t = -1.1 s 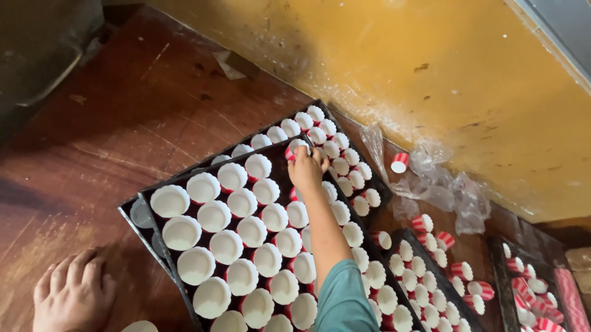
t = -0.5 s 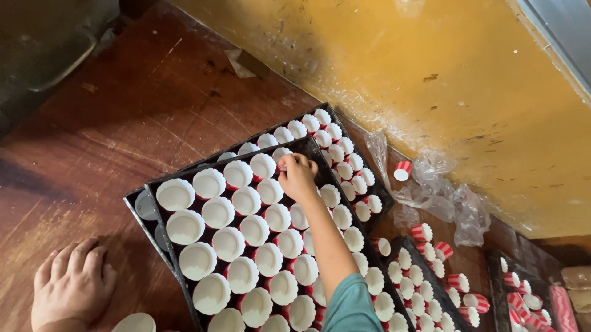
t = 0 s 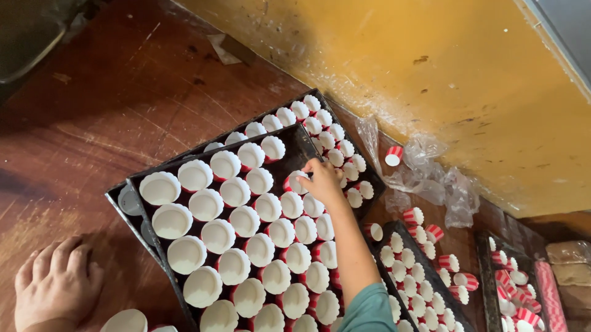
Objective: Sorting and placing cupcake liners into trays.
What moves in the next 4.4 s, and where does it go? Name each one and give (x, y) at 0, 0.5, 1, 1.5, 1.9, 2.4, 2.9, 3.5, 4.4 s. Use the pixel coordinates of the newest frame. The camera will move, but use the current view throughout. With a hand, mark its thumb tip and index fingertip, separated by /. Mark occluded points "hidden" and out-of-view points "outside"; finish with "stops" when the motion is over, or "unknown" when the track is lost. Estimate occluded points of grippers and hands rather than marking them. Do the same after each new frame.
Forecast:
red and white cupcake liner: (295, 183) (302, 144) (296, 138) stops
red and white cupcake liner: hidden (312, 184) (312, 184) (313, 185) (317, 183) (311, 181) (304, 170) (302, 160) (303, 165)
red and white cupcake liner: (291, 205) (291, 205) (291, 205) (291, 205) (291, 205) (291, 205) (292, 190) (286, 170) (283, 168)
left hand: (91, 261)/(82, 247) (97, 264)/(88, 249) (98, 263)/(89, 247) (103, 266)/(92, 247) (105, 267)/(94, 246) (101, 265)/(90, 248) (106, 264)/(95, 247) stops
right hand: (299, 179)/(307, 169) (315, 144)/(322, 139) (313, 137)/(315, 134) (305, 189)/(313, 181) (308, 199)/(321, 189) (312, 196)/(322, 184) (303, 180)/(311, 175) (298, 160)/(309, 156) (311, 163)/(317, 164)

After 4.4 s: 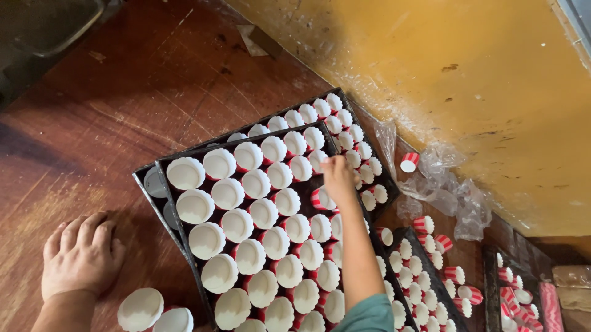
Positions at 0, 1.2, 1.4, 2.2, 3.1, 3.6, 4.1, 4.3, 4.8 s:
red and white cupcake liner: (322, 198) (307, 189) (308, 183) stops
red and white cupcake liner: hidden hidden hidden hidden (345, 215) (341, 219) (342, 218) (338, 219) (333, 218)
red and white cupcake liner: hidden hidden hidden (332, 246) (332, 246) (332, 246) (325, 232) (320, 233) (320, 233)
left hand: (118, 239)/(107, 219) (111, 238)/(103, 221) (112, 236)/(103, 220) (94, 235)/(91, 231) (87, 234)/(84, 228) (88, 233)/(86, 225) (88, 236)/(83, 232) (87, 237)/(83, 231) (80, 238)/(79, 230)
right hand: (325, 161)/(330, 162) (315, 184)/(326, 178) (321, 184)/(334, 181) (323, 210)/(333, 206) (341, 223)/(353, 218) (335, 234)/(345, 227) (337, 226)/(348, 221) (332, 227)/(343, 222) (329, 218)/(335, 219)

